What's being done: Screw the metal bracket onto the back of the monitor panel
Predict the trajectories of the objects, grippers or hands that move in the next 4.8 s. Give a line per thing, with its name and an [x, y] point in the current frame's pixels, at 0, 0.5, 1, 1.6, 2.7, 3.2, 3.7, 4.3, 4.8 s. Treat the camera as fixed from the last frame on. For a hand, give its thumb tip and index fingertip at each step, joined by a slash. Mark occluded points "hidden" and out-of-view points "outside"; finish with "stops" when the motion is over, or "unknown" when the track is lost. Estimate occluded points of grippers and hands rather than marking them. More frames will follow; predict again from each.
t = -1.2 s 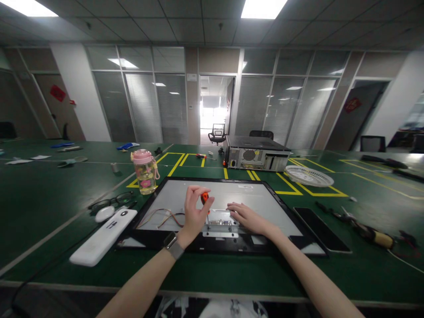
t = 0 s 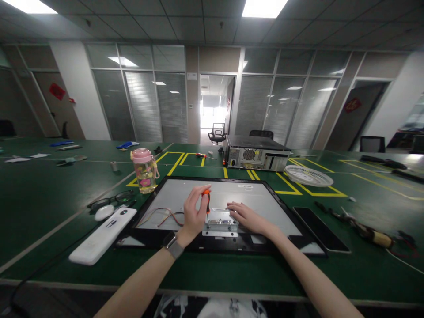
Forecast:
left hand: [205, 196]/[211, 188] [208, 194]/[208, 189] [202, 194]/[208, 186] [202, 192]/[208, 186] [207, 193]/[208, 187] [208, 193]/[206, 190] [207, 193]/[209, 189] [200, 189]/[206, 186] [199, 189]/[206, 187]
right hand: [229, 213]/[224, 211] [229, 213]/[224, 211] [230, 211]/[224, 211] [238, 214]/[232, 206] stops

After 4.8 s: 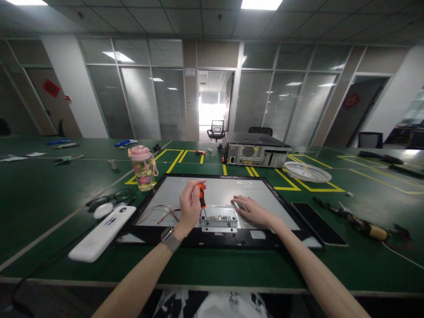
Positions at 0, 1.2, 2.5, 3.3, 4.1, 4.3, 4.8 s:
left hand: [198, 186]/[205, 184] [205, 188]/[207, 183] [206, 189]/[208, 187] [206, 189]/[206, 189] [202, 194]/[211, 191] [210, 194]/[211, 191] [211, 196]/[211, 190]

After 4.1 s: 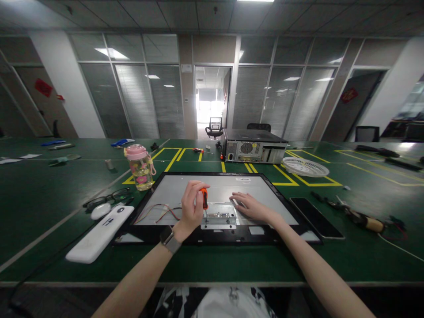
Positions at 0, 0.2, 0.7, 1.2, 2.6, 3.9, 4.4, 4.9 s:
left hand: [200, 192]/[209, 189] [208, 192]/[209, 189] [209, 194]/[209, 188] [203, 194]/[208, 187] [201, 189]/[207, 183] [209, 191]/[206, 188] [203, 189]/[208, 184] [203, 188]/[209, 183]

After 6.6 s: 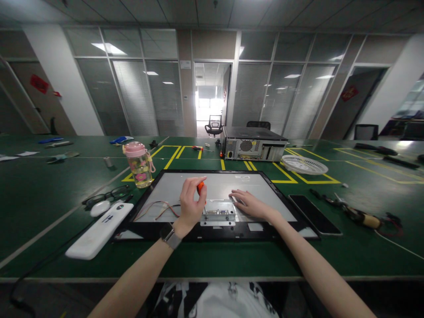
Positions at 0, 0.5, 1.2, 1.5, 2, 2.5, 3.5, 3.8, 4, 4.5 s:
orange and black screwdriver: [201, 194] [201, 195] [199, 195] [201, 195] [201, 194] [206, 192] [213, 194] [214, 194] [214, 195] [222, 200]
left hand: [204, 186]/[207, 180] [203, 187]/[206, 181] [202, 186]/[205, 181] [205, 185]/[206, 182] [207, 186]/[206, 178] [210, 187]/[211, 176] [216, 188]/[211, 180] [216, 189]/[211, 180] [217, 191]/[213, 181] [224, 200]/[226, 187]

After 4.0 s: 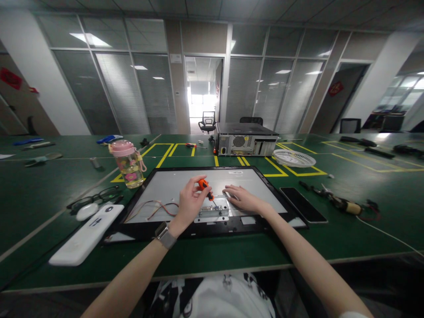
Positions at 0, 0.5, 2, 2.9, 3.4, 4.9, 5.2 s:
orange and black screwdriver: [207, 192] [215, 196] [215, 192] [215, 193] [216, 196] stops
left hand: [210, 187]/[206, 178] [217, 196]/[218, 183] [218, 189]/[220, 180] [214, 189]/[220, 179] [218, 191]/[221, 184] stops

